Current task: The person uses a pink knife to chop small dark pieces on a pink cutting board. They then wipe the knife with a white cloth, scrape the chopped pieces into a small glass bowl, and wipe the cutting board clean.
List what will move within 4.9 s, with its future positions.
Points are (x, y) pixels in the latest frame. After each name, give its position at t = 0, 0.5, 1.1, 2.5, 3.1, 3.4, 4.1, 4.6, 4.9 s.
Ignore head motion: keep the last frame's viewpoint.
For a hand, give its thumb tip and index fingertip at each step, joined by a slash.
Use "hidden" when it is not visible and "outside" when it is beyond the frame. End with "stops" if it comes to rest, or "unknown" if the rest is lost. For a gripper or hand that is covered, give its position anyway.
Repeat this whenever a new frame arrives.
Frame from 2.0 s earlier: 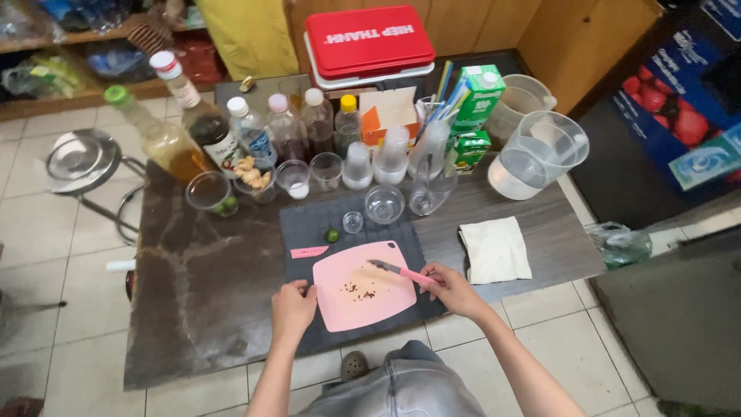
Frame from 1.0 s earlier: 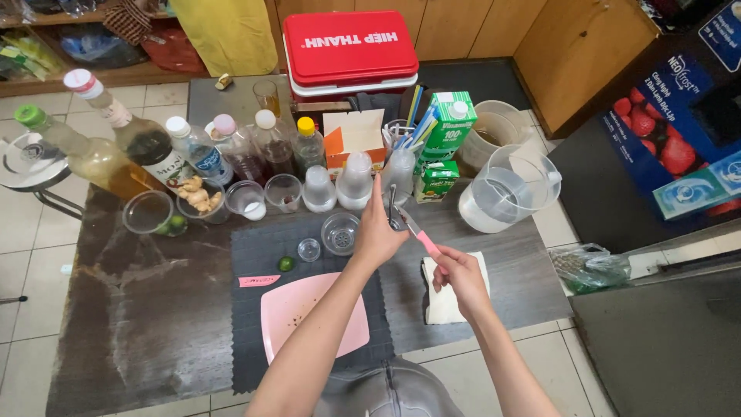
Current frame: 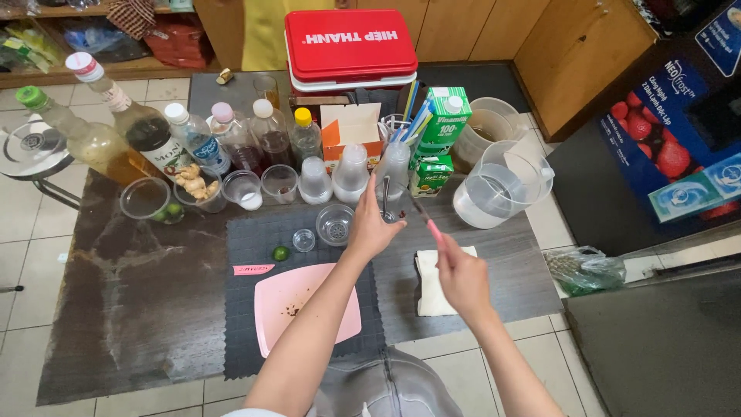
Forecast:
pink-handled knife: (430, 224) (423, 237) (442, 224) (433, 250) (430, 225) (426, 204) (414, 241) (419, 212) (420, 204)
pink cutting board: (306, 309) (306, 309) (306, 309) (355, 228) (367, 230) (373, 235) stops
left hand: (405, 223)/(372, 172) (404, 224)/(371, 174) (280, 272)/(278, 267) (296, 209)/(304, 209) (317, 208)/(325, 210) (320, 211)/(328, 214) stops
right hand: (436, 250)/(434, 233) (447, 267)/(434, 250) (458, 249)/(455, 238) (467, 259)/(463, 252) (457, 228)/(453, 220) (452, 210)/(450, 207) (445, 239)/(440, 237) (446, 219)/(448, 219) (447, 213)/(449, 213)

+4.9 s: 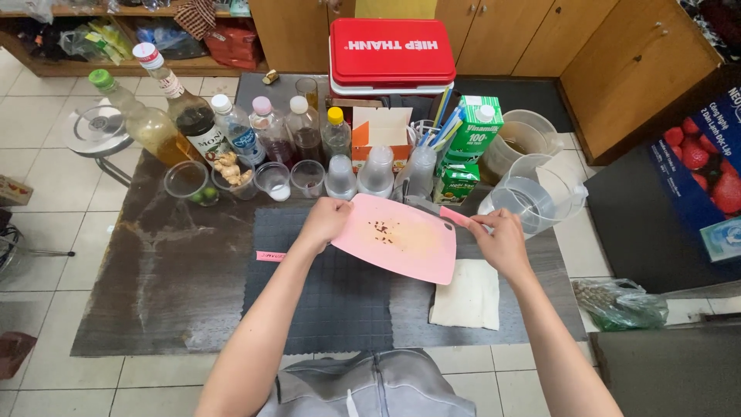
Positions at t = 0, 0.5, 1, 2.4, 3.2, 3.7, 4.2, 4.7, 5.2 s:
pink-handled knife: (441, 212) (423, 235) (425, 234) (452, 241) (440, 221) (441, 213) (442, 220) (442, 216) (455, 227)
pink cutting board: (394, 237) (394, 236) (399, 242) (408, 249) (399, 242) (392, 241) (391, 240) (393, 237) (400, 228)
left hand: (345, 209)/(352, 212) (345, 208)/(351, 210) (352, 212)/(358, 214) (361, 212)/(367, 218) (349, 212)/(353, 214) (339, 212)/(345, 214) (340, 211)/(347, 214) (343, 210)/(348, 213) (364, 202)/(362, 209)
right hand: (467, 224)/(470, 224) (456, 243)/(456, 241) (457, 247)/(459, 247) (456, 243)/(458, 246) (464, 231)/(467, 233) (469, 224)/(472, 227) (470, 228)/(474, 228) (469, 225)/(472, 226) (483, 241)/(474, 242)

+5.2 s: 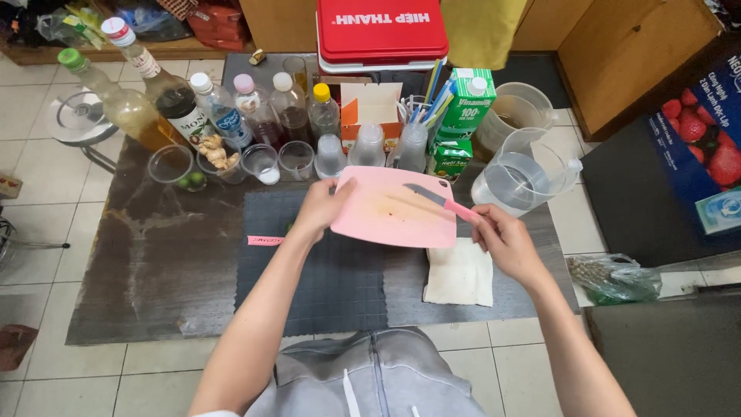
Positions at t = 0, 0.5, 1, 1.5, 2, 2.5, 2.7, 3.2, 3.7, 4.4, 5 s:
pink-handled knife: (447, 204) (425, 206) (399, 222) (411, 207) (407, 219) (409, 225) (399, 222) (419, 213) (408, 223) (395, 213) (428, 198)
pink cutting board: (393, 207) (350, 189) (349, 185) (359, 187) (362, 189) (364, 187) (368, 187) (371, 188) (370, 187) (379, 182) (326, 260)
left hand: (354, 181)/(353, 189) (321, 206)/(318, 201) (347, 207)/(329, 194) (358, 211)/(339, 196) (359, 210)/(340, 196) (362, 211)/(340, 197) (365, 211)/(342, 196) (366, 214)/(346, 201) (367, 215)/(345, 202) (379, 211)/(354, 193) (282, 266)/(281, 252)
right hand: (475, 217)/(466, 218) (451, 228)/(438, 211) (435, 247)/(418, 230) (447, 232)/(426, 211) (443, 245)/(422, 222) (442, 251)/(424, 229) (433, 247)/(415, 226) (452, 238)/(434, 218) (445, 246)/(426, 227) (434, 243)/(414, 218) (448, 214)/(434, 205)

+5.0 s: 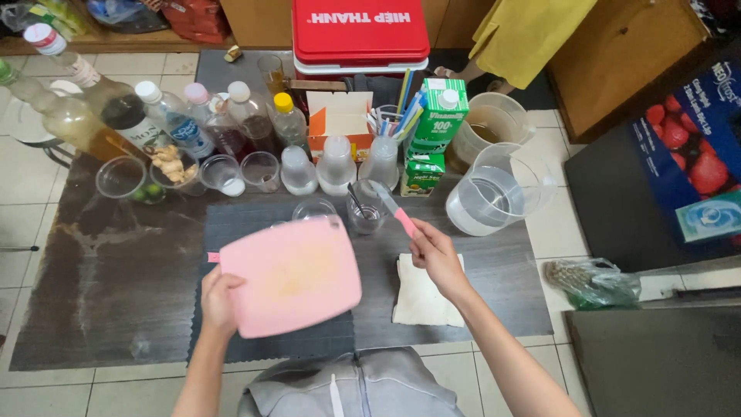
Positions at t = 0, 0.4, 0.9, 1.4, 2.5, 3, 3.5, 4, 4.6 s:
pink-handled knife: (397, 213) (397, 216) (394, 216) (411, 238) (421, 242) (416, 237) (443, 278) hidden hidden
pink cutting board: (291, 276) (307, 298) stops
left hand: (244, 282)/(245, 267) (260, 278)/(254, 279) (388, 232)/(360, 157) (383, 221)/(358, 152) (382, 219)/(363, 161) (384, 217)/(367, 166) (377, 192)/(375, 162) (369, 194)/(372, 189) (361, 229)/(370, 234)
right hand: (417, 231)/(403, 220) (413, 235)/(402, 221) (406, 232)/(400, 221) (426, 256)/(420, 241) (450, 272)/(433, 247) (439, 253)/(429, 243) (457, 290)/(451, 287) (422, 258)/(439, 232) (363, 231)/(402, 168)

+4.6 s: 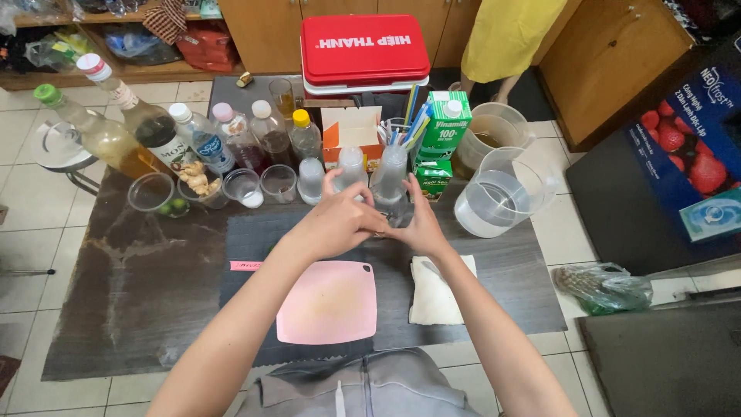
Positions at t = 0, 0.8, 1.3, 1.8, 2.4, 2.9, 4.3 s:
clear drinking glass: (394, 212) (381, 233) (378, 233) (379, 234) (379, 235) (376, 235) (382, 217)
left hand: (377, 231)/(386, 234) (371, 232)/(378, 230) (369, 228)/(375, 224) (377, 233)/(380, 232) (372, 225)/(375, 227) (366, 226)/(366, 222) (286, 303)/(280, 304)
right hand: (378, 235)/(413, 174) (368, 260)/(386, 211) (368, 259)/(387, 209) (364, 259)/(386, 210) (363, 259)/(384, 209) (365, 259)/(382, 210) (457, 290)/(460, 284)

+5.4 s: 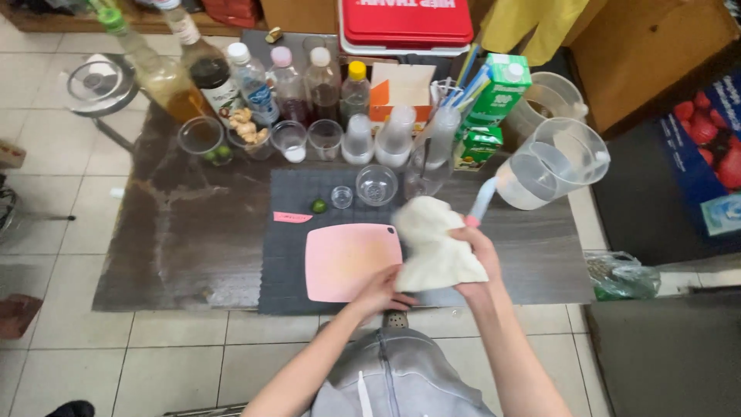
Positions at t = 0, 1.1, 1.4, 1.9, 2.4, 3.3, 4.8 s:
pink-handled knife: (475, 217) hidden hidden (282, 274) (255, 274) (206, 273) (278, 239)
white cloth: (437, 244) (319, 262) (307, 257) (199, 266) (234, 275) (227, 272) (253, 277)
left hand: (402, 275)/(409, 268) (316, 245)/(321, 257) (300, 240)/(309, 254) (193, 244)/(206, 242) (227, 260)/(232, 262) (214, 256)/(224, 257) (201, 272)/(225, 255)
right hand: (452, 229)/(442, 215) (313, 273)/(305, 281) (306, 276)/(294, 285) (301, 290)/(300, 300) (234, 286)/(236, 285) (232, 266)/(235, 287) (276, 261)/(292, 260)

